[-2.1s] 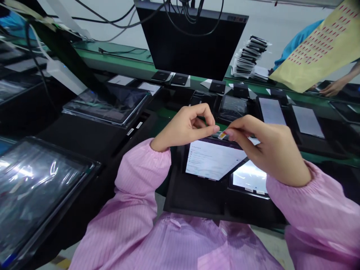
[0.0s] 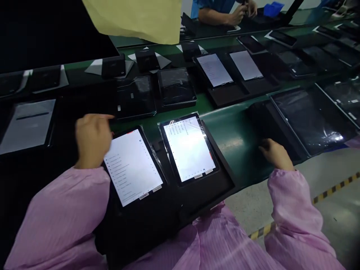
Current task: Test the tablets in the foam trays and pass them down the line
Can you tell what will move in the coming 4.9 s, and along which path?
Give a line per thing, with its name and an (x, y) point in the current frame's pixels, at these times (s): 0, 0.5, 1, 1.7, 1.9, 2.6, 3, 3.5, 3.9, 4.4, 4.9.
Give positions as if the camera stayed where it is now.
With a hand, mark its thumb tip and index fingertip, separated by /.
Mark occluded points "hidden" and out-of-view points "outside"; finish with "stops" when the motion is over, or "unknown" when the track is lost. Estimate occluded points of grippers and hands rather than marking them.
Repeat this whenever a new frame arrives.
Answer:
tablet in protective film: (188, 148) (190, 148) (206, 160) (223, 179) (221, 181) (216, 180) (215, 181) (215, 178) (198, 147) (186, 154) (186, 154)
white and pink test card: (113, 134) (113, 134) (113, 134) (113, 134) (113, 134) (113, 134) (113, 134) (113, 134) (113, 134) (108, 134) (104, 135)
orange test card: hidden hidden (282, 127) (263, 152) (265, 153) (238, 166) (219, 166) (217, 164) (173, 117) hidden hidden
left hand: (114, 117)/(129, 127) (161, 110)/(167, 121) (203, 136)/(205, 139) (262, 199)/(240, 205) (253, 201)/(246, 203) (244, 169)/(216, 177) (229, 171)/(201, 192) (212, 164)/(195, 190) (164, 97)/(166, 109) (79, 141)/(95, 150) (78, 140)/(95, 151)
right hand: (258, 145)/(260, 145) (256, 143)/(260, 148) (285, 134)/(266, 121) (314, 174)/(296, 170) (306, 172)/(295, 168) (266, 188)/(265, 180) (229, 185)/(234, 185) (226, 191)/(227, 192) (173, 83)/(177, 97) (103, 134)/(112, 135) (101, 139)/(110, 137)

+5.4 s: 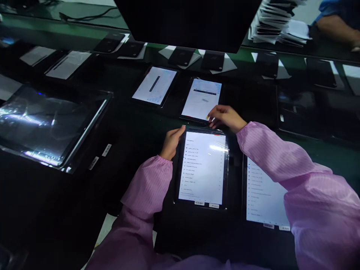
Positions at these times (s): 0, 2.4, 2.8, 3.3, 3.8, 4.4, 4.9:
tablet in protective film: (202, 168) (200, 163) (202, 161) (217, 140) (242, 104) stops
tablet in protective film: (268, 189) (268, 189) (267, 183) (277, 154) (290, 114) stops
black foam tray: (235, 201) (235, 201) (232, 196) (246, 171) (268, 130) stops
white and pink test card: (209, 119) (335, 190) stops
tablet in protective film: (154, 85) (183, 79) (182, 72) (184, 58) (185, 184) (206, 214) (198, 190)
tablet in protective film: (202, 99) (235, 96) (245, 96) (358, 112) (276, 209) (269, 209) (271, 203)
flat black foam tray: (177, 93) (204, 92) (210, 90) (237, 102) (228, 211) (247, 230) (235, 207)
left hand: (187, 123)/(188, 133) (191, 93)/(190, 93) (194, 91)/(191, 90) (193, 120)/(199, 114) (203, 233)/(210, 218) (200, 228)/(202, 228) (185, 135)/(190, 143)
right hand: (209, 115)/(210, 116) (299, 256)/(329, 253) (251, 249)/(242, 239) unknown

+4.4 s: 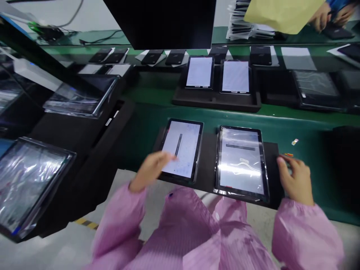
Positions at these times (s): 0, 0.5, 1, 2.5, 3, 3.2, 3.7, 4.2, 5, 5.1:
tablet in protective film: (181, 149) (181, 146) (180, 151) (233, 158) (235, 148) (237, 149) (247, 159) stops
tablet in protective film: (241, 161) (245, 160) (245, 155) (175, 149) (186, 127) (185, 126) (187, 152) stops
flat black foam tray: (209, 157) (210, 157) (210, 158) (203, 151) (208, 138) (209, 139) (214, 156) (213, 153) stops
left hand: (176, 156)/(178, 158) (172, 109)/(177, 117) (160, 115)/(167, 116) (179, 183)/(153, 157) (174, 152)/(154, 124) (174, 153)/(154, 127) (186, 178)/(163, 163) (201, 116)/(196, 112) (203, 133)/(197, 122) (202, 131)/(198, 120)
right hand: (277, 157)/(275, 155) (270, 132)/(270, 138) (291, 202)/(283, 194) (232, 196)/(260, 166) unknown

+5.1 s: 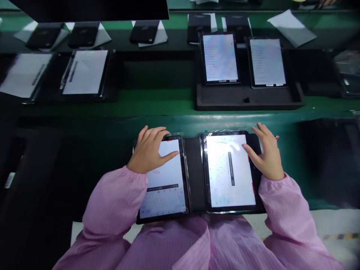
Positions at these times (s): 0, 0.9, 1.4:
left hand: (177, 152)/(169, 135) (161, 161)/(155, 144) (145, 165)/(145, 153)
right hand: (241, 146)/(248, 129) (247, 156)/(238, 143) (245, 151)/(236, 140)

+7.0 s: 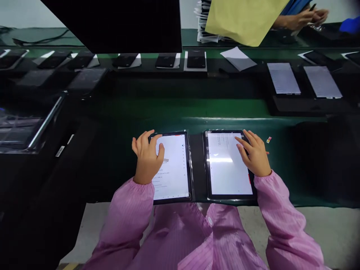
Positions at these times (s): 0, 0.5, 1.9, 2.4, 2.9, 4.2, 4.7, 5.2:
white and pink test card: (269, 140) (269, 140) (272, 139) hidden hidden (182, 126) (177, 126) (174, 126)
tablet in protective film: (170, 167) (170, 167) (172, 165) (156, 148) (116, 189) (107, 188) (155, 157) (178, 159)
left hand: (160, 143)/(163, 137) (147, 156)/(145, 146) (151, 119)/(154, 125) (101, 104)/(118, 110) (119, 149)/(141, 161) (100, 130)/(94, 144) (72, 123)/(114, 121) (156, 121)/(162, 134)
right hand: (240, 145)/(237, 138) (240, 190)/(263, 164) (266, 136)/(272, 140) unknown

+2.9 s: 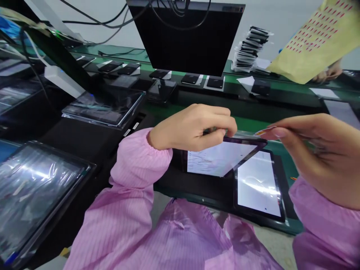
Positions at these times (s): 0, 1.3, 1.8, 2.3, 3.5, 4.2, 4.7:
white and pink test card: hidden (223, 133) (215, 133) (209, 133) stops
orange test card: (294, 178) hidden hidden (296, 172) (294, 147) (269, 145) (268, 147)
tablet in protective film: (258, 182) (258, 182) (258, 182) (258, 182) (270, 178) (270, 171) (270, 169)
tablet in protective film: (219, 156) (209, 155) (210, 151) (210, 162) stops
left hand: (223, 132)/(231, 144) (216, 119)/(207, 126) (207, 111)/(210, 116) (203, 125)/(200, 137) (280, 147)/(283, 153) (270, 139)/(263, 141) (269, 143)/(262, 141)

